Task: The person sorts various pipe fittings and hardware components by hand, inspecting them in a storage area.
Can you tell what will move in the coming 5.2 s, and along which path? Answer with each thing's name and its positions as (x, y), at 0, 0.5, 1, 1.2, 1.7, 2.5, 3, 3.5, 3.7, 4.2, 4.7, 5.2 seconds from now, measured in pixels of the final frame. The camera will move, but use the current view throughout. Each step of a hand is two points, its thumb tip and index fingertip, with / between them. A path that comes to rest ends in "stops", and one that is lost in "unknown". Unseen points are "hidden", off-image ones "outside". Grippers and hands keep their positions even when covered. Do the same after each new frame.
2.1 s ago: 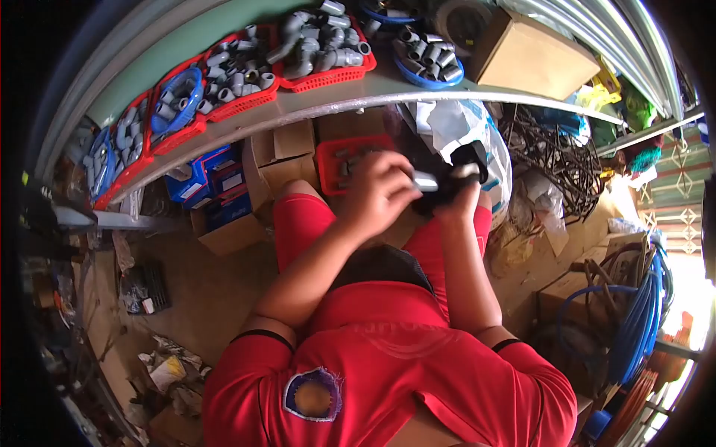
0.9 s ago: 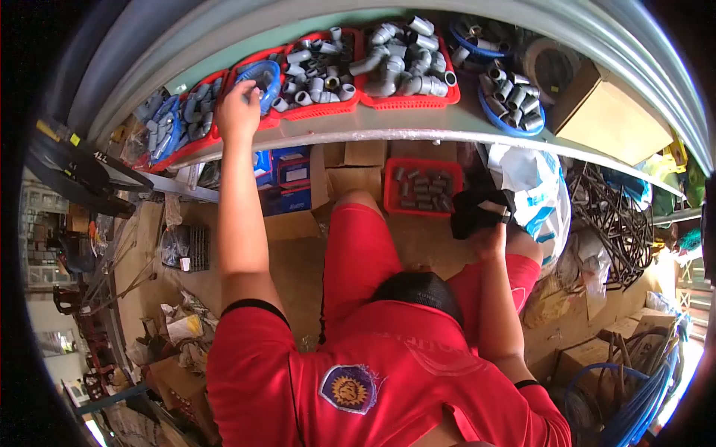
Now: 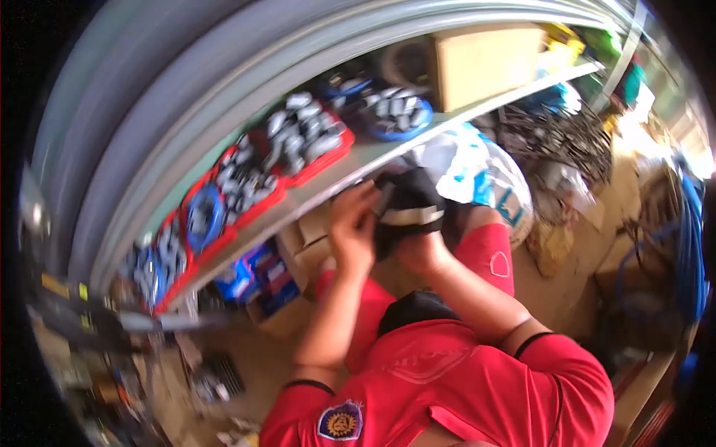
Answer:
black cloth: (408, 205) (480, 210) (439, 242) (437, 227) (438, 218) (454, 223) (461, 213) (441, 216) (469, 211) (451, 223) (449, 220) (428, 227)
gray PVC pipe fitting: (381, 200) hidden hidden hidden (423, 253) (429, 230) (443, 236) (443, 234) (443, 234) (431, 237) (420, 230) (407, 236)
left hand: (369, 211)/(367, 191) (464, 241)/(467, 218) (438, 256)/(443, 232) (440, 254)/(435, 223) (432, 257)/(424, 256) (426, 240)/(429, 231) (442, 248)/(442, 238) (420, 240)/(425, 228) (437, 249)/(437, 241) (435, 249)/(435, 239) (418, 233)/(420, 220) (401, 238)/(403, 229)
right hand: (418, 199)/(390, 189) (481, 217)/(474, 204) (442, 252)/(428, 235) (434, 238)/(425, 227) (440, 211)/(426, 211) (452, 210)/(430, 208) (469, 193)/(449, 194) (438, 228)/(431, 207) (474, 200)/(453, 193) (448, 213)/(435, 202) (451, 210)/(443, 203) (428, 214)/(420, 210)

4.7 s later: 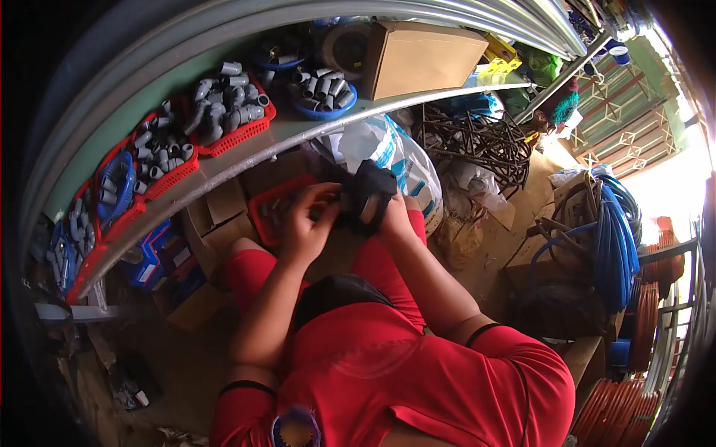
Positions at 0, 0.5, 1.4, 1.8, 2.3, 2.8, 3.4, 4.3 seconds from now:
black cloth: (368, 194) (344, 205) (338, 213) (341, 205) (314, 199) (360, 206) (341, 198) (376, 184)
gray PVC pipe fitting: (339, 202) (323, 211) hidden hidden hidden hidden hidden hidden
gray PVC pipe fitting: hidden hidden hidden (109, 196) (203, 186) (254, 200) (323, 220) (343, 201)
left hand: (337, 205)/(339, 192) (316, 213)/(318, 204) (192, 196)/(194, 192) (111, 193)/(102, 188) (192, 187)/(188, 172) (336, 219)/(345, 202) (332, 227)/(327, 222) (345, 208)/(343, 208)
right hand: (371, 184)/(363, 177) (345, 192)/(336, 188) (345, 194)/(334, 195) (353, 189)/(340, 190) (300, 211)/(292, 193) (353, 215)/(345, 201) (341, 199)/(331, 183) (371, 179)/(363, 175)

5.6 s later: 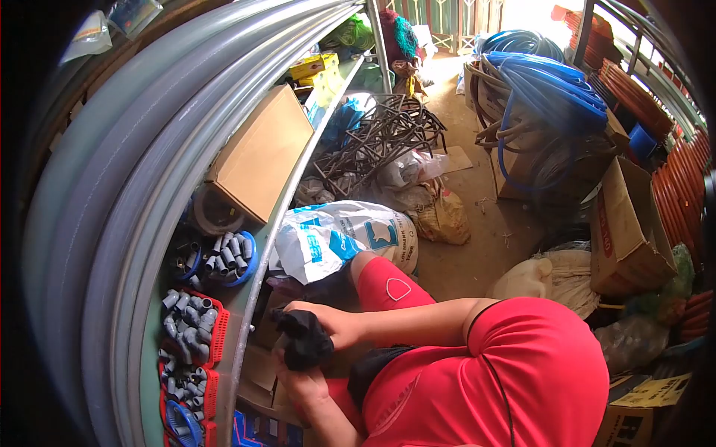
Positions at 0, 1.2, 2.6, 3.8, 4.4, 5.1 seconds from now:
black cloth: (303, 337) (316, 311) (330, 305) (331, 304) (296, 369) (300, 319)
left hand: (280, 351)/(283, 333) (272, 347)/(274, 345) (174, 426)/(167, 427) (325, 348)/(312, 339) (285, 361)/(268, 359) (312, 345)/(298, 329)
right hand: (310, 354)/(285, 324) (310, 294)/(304, 299) (320, 287)/(317, 294) (327, 308)/(320, 310) (307, 382)/(265, 345) (303, 327)/(292, 312)

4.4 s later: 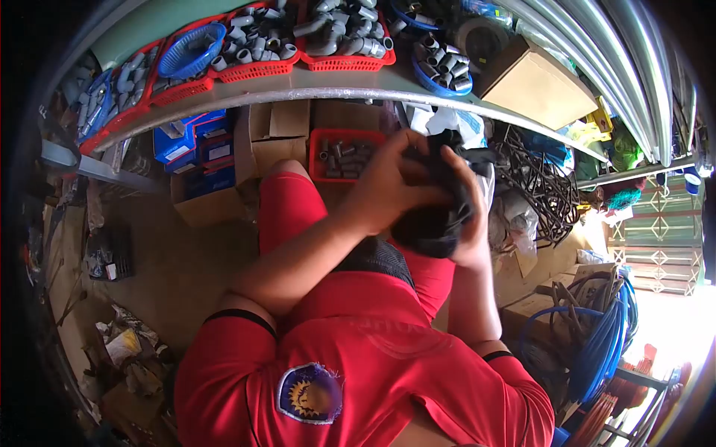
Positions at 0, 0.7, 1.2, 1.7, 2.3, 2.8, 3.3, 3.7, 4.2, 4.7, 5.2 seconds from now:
black cloth: (439, 203) (467, 183) (426, 196) (427, 183) (448, 178) (429, 176) (416, 174) (422, 185) (417, 183) (409, 195) (443, 193)
gray PVC pipe fitting: hidden hidden hidden (408, 174) (326, 168) hidden hidden hidden hidden hidden hidden
gray PVC pipe fitting: hidden hidden hidden hidden hidden hidden (202, 41) (208, 42) (215, 3) hidden hidden
left hand: (446, 188)/(429, 158) (438, 202)/(448, 180) (415, 173)/(418, 176) (406, 180)/(405, 172) (326, 161)/(326, 163) (337, 83)/(338, 88) (206, 49)/(208, 31) (208, 49)/(212, 36) (211, 6)/(211, 7) (396, 174)/(399, 167) (413, 185)/(413, 184)
right hand: (427, 223)/(452, 154) (462, 190)/(468, 170) (422, 192)/(431, 173) (434, 172)/(429, 163) (469, 176)/(458, 162) (456, 168)/(434, 159) (449, 169)/(423, 157) (453, 176)/(427, 163) (459, 185)/(426, 164) (408, 203)/(412, 169) (425, 195)/(430, 179)

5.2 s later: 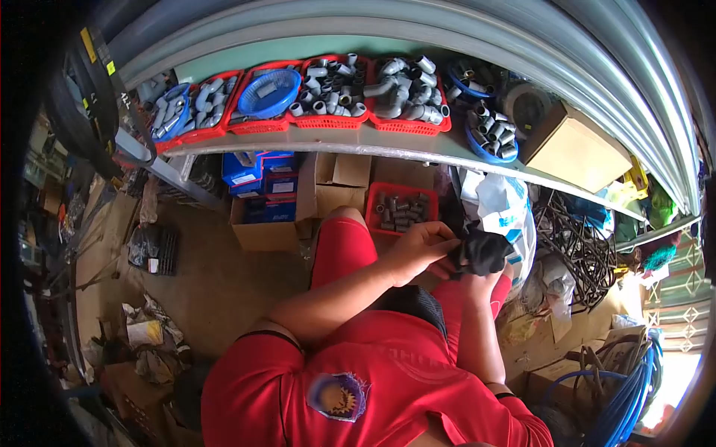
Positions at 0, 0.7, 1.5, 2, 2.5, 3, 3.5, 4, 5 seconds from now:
black cloth: (481, 253) (488, 240) (508, 238) (459, 238) (445, 248) (439, 244) (453, 229) (470, 243) (537, 296)
gray PVC pipe fitting: hidden (475, 228) (470, 239) (442, 228) (377, 216) hidden hidden hidden hidden
gray PVC pipe fitting: (266, 89) (266, 89) (266, 89) (266, 89) (266, 89) (266, 89) (266, 89) (275, 76) (458, 235)
left hand: (456, 243)/(456, 243) (452, 242)/(460, 224) (463, 248)/(451, 244) (437, 222)/(437, 223) (380, 215)/(375, 211) (382, 187)/(378, 185) (268, 76)/(267, 71) (274, 83)/(271, 70) (455, 240)/(456, 229)
right hand: (466, 253)/(472, 239) (466, 245)/(476, 226) (515, 231)/(500, 221) (459, 232)/(459, 223) (456, 233)/(447, 238) (454, 227)/(444, 229) (479, 224)/(459, 213) (499, 243)/(476, 225) (540, 294)/(539, 286)

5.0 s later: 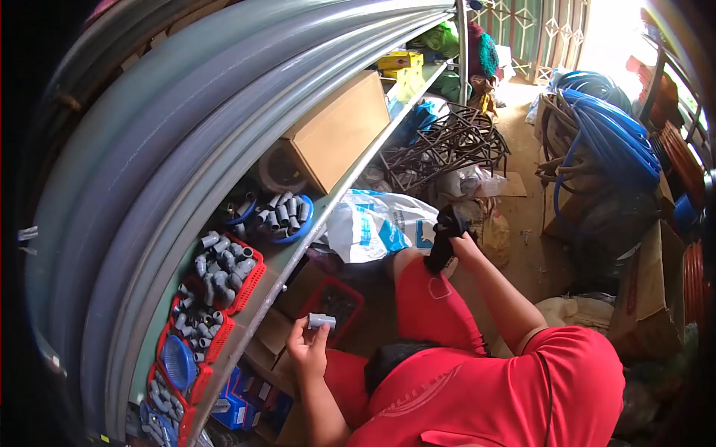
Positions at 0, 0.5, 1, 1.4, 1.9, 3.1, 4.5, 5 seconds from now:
black cloth: (445, 235) (391, 251) (330, 311) (354, 268) (348, 292) (350, 281) (375, 258) (362, 310)
gray PVC pipe fitting: (321, 321) (338, 317) (346, 310) (353, 304) hidden hidden (297, 309) hidden
left hand: (325, 324)/(319, 317) (334, 320)/(333, 313) (331, 326)/(304, 302) (358, 310)/(346, 311) (350, 313)/(348, 301) (361, 318)/(357, 300) (299, 317)/(298, 320) (319, 319)/(296, 321)
right hand: (444, 231)/(437, 228) (388, 255)/(380, 262) (338, 329)/(326, 319) (346, 279)/(339, 270) (355, 308)/(337, 306) (347, 296)/(339, 281) (373, 271)/(367, 254) (369, 311)/(359, 299)

